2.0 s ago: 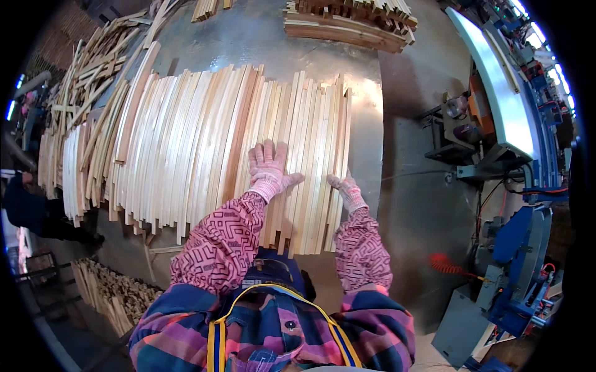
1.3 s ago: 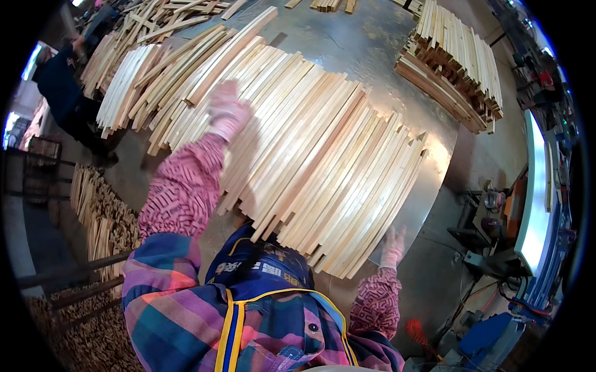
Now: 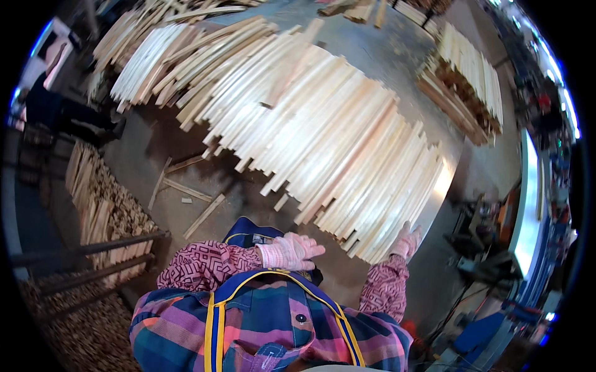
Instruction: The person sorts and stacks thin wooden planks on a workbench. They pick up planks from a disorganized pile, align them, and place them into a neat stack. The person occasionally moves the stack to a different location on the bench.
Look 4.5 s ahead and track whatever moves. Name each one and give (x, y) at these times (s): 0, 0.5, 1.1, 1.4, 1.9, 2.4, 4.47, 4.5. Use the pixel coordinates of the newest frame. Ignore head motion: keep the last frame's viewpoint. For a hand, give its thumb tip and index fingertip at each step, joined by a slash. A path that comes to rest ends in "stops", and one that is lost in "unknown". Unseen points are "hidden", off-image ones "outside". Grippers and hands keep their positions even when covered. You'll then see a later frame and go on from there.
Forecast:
tan wooden plank: (214, 39) (214, 39) (214, 39) (205, 53) (229, 34) (229, 34) hidden hidden
left hand: (309, 263)/(317, 246) (186, 231)/(184, 217) (134, 180)/(134, 175) (110, 155)/(112, 154) (95, 123)/(98, 119) (99, 90)/(100, 88) (149, 21)/(151, 19) (150, 19)/(153, 17)
right hand: (404, 219)/(415, 224) (235, 131)/(244, 119) (157, 97)/(162, 91) (180, 53)/(188, 48) (172, 70)/(180, 64) (122, 53)/(129, 48) (149, 11)/(151, 13) (147, 9)/(150, 12)

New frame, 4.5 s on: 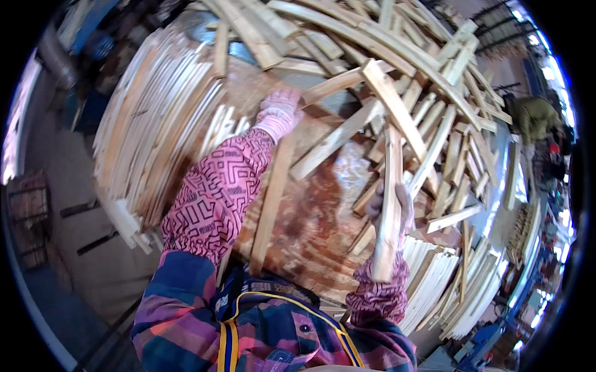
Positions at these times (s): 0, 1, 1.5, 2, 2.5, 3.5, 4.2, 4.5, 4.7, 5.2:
reddish-edged wooden plank: (388, 200) (275, 217) (255, 189) (260, 204) (260, 204) hidden hidden hidden hidden hidden
flat tan wooden plank: (272, 200) (272, 200) (272, 200) (281, 185) (296, 191) (272, 210) (272, 210) (272, 210) (272, 210) (274, 180)
light wooden plank: (340, 82) (363, 157) (351, 179) (343, 184) (336, 190) (317, 230) (306, 185) (305, 204) (362, 240) hidden
long pale wooden plank: (394, 110) (394, 110) (340, 255) (341, 216) (344, 243) (301, 184) (201, 135) (183, 123) (197, 147) hidden
left hand: (300, 113)/(298, 99) (260, 234)/(289, 234) (246, 245)/(237, 222) (267, 240)/(267, 216) (283, 250)/(274, 233) (286, 241)/(291, 223) (185, 189)/(178, 181) (192, 181)/(189, 172) (198, 185)/(193, 173) (275, 233)/(262, 205)
right hand: (402, 184)/(388, 176) (349, 224)/(364, 214) (323, 251)/(324, 248) (324, 253)/(319, 249) (328, 271)/(320, 256) (304, 236)/(310, 218) (307, 245)/(329, 231) (305, 272)/(323, 258) (342, 279)/(359, 271) (438, 252)/(449, 246)

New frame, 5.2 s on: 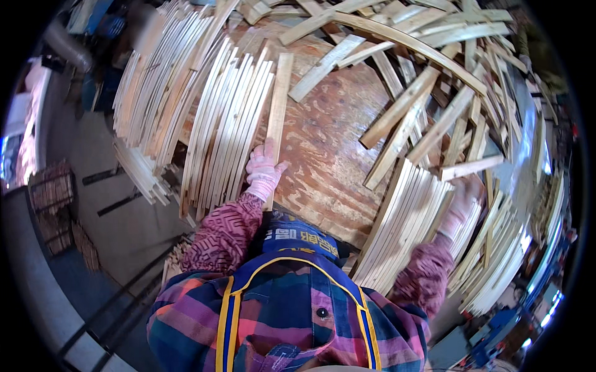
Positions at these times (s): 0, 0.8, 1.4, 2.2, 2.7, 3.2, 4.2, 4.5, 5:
flat tan wooden plank: (277, 116) (290, 136) (269, 125) hidden hidden hidden hidden hidden hidden
whitish wooden plank: (326, 68) (352, 132) (341, 139) stops
knotted pale wooden plank: hidden hidden hidden (270, 35) (288, 62) (248, 106) hidden hidden hidden
greyish wooden plank: hidden hidden hidden hidden outside (337, 67) (324, 119) (292, 124) (283, 110)
tan wooden plank: hidden (398, 101) (398, 101) (398, 101) (398, 101) (398, 101) (398, 101) (398, 101) (406, 123)
left hand: (282, 167)/(266, 139) (289, 146)/(285, 132) (277, 131)/(277, 115) (235, 129)/(234, 120) (292, 103)/(299, 96) (250, 168)/(250, 152) (268, 168)/(283, 153) (277, 169)/(277, 146) (269, 169)/(272, 148)
right hand: (456, 181)/(467, 177) (349, 169)/(358, 155) (321, 124)/(319, 102) (266, 28)/(258, 28) (381, 16)/(385, 3) (356, 134)/(342, 129) (312, 201)/(321, 183) (274, 208)/(286, 186) (388, 127)/(383, 131)

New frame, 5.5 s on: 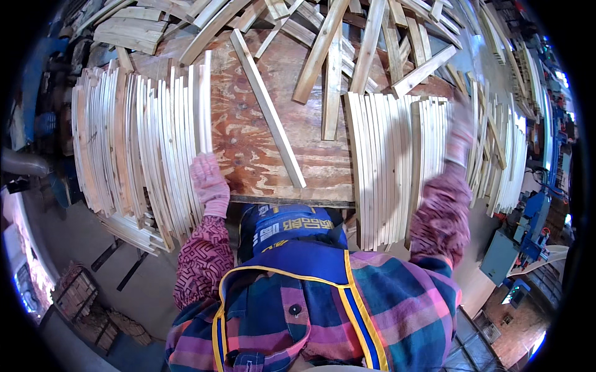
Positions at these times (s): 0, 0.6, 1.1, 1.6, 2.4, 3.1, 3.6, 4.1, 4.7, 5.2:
whitish wooden plank: (267, 107) (267, 107) (267, 107) (267, 107) (267, 107) (267, 107) (267, 107) (265, 151) hidden hidden
greyish wooden plank: (207, 116) (214, 115) (214, 117) (172, 132) hidden hidden hidden hidden hidden hidden
cream wooden plank: (332, 84) (377, 108) hidden hidden hidden hidden hidden hidden hidden hidden
brown wooden plank: (319, 48) (319, 48) (319, 48) (326, 82) (219, 135) (193, 144) (166, 168) hidden hidden hidden
pale wooden plank: hidden hidden (374, 8) (374, 8) (340, 20) (298, 91) (303, 107) (283, 141) hidden hidden
left hand: (217, 173)/(211, 152) (225, 161)/(202, 140) (228, 166)/(202, 148) (194, 192)/(173, 184) (248, 175)/(250, 149) (236, 162)/(227, 145) (225, 207)/(211, 190) (187, 187)/(166, 174) (191, 169)/(168, 154) (231, 59)/(236, 53)
right hand: (461, 107)/(466, 101) (361, 124)/(387, 105) (357, 66)/(364, 63) (312, 105)/(312, 95) (331, 46)/(353, 39) (301, 158)/(322, 125) (309, 168)/(318, 147) (313, 204)/(314, 182) (221, 78)/(224, 73) (289, 18)/(290, 11)

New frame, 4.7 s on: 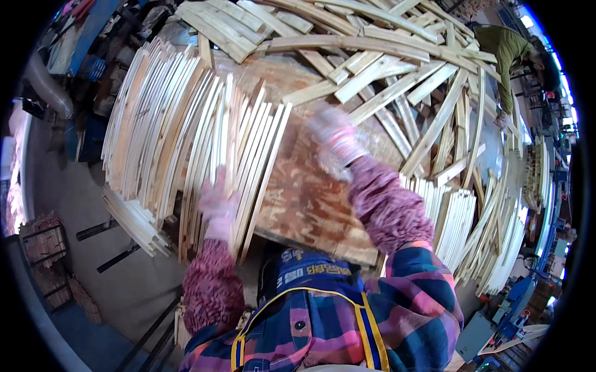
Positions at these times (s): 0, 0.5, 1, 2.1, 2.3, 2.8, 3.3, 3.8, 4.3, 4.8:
pale wooden plank: hidden (338, 63) (254, 120) (245, 128) hidden hidden hidden hidden hidden hidden
pinkish-tan wooden plank: hidden hidden (346, 48) (331, 103) (270, 135) (276, 164) (279, 163) hidden hidden hidden
pair of pale wooden planks: hidden hidden hidden (422, 62) (404, 109) (390, 179) (344, 150) (325, 175) (297, 151) hidden
light wooden plank: hidden hidden hidden hidden hidden hidden hidden hidden (374, 74) (357, 105)
left hand: (239, 194)/(221, 169) (329, 111)/(328, 104) (261, 180)/(245, 162) (334, 131)/(329, 121) (277, 175)/(268, 157) (277, 207)/(265, 185) (283, 216)/(269, 189) (315, 216)/(300, 192) (303, 204)/(293, 185) (331, 182)/(316, 145)
right hand: (308, 122)/(308, 117) (386, 94)/(383, 84) (376, 65)/(367, 43) (398, 94)/(425, 87) (407, 106)/(404, 98) (382, 205)/(385, 183) (335, 195)/(345, 176) (332, 200)/(331, 187) (353, 127)/(363, 121) (338, 140)/(343, 138)

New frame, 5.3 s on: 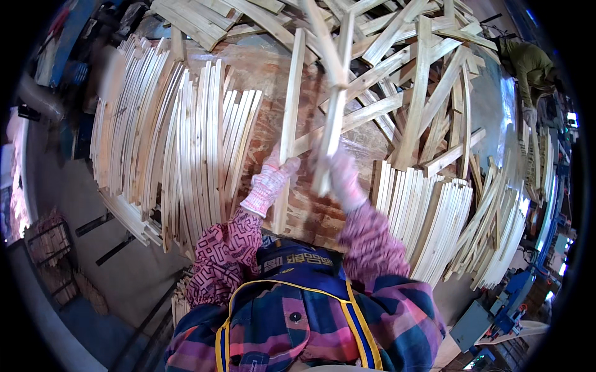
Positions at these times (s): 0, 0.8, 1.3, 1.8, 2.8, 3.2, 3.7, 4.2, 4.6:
light wooden plank: (290, 126) (285, 177) (290, 127) (279, 132) (239, 141) (352, 139) (359, 148) (294, 167) (279, 187)
short wooden plank: (335, 102) (288, 43) hidden hidden hidden hidden hidden hidden hidden
wide tan wooden plank: hidden hidden (409, 22) (403, 90) (248, 128) (367, 122) (366, 147) (303, 165) (297, 189)
thin pale wooden plank: hidden hidden (363, 116) (363, 116) (353, 132) (360, 132) (369, 131) (274, 157) (255, 162)
pair of yellowish wooden planks: hidden hidden hidden hidden (434, 122) (455, 100) (459, 169) (319, 186) (302, 210)
left hand: (301, 164)/(289, 144) (295, 198)/(291, 176) (288, 182)/(283, 164) (279, 181)/(276, 164) (252, 189)/(249, 167) (319, 180)/(314, 145) (311, 195)/(306, 167) (288, 214)/(271, 195) (258, 213)/(257, 197)
right hand: (321, 154)/(318, 142) (278, 49)/(280, 49) (392, 49)/(404, 30) (404, 83)/(403, 75) (267, 156)/(273, 148) (406, 122)/(436, 128) (422, 179)/(419, 160) (292, 214)/(301, 203) (298, 224)/(310, 210)

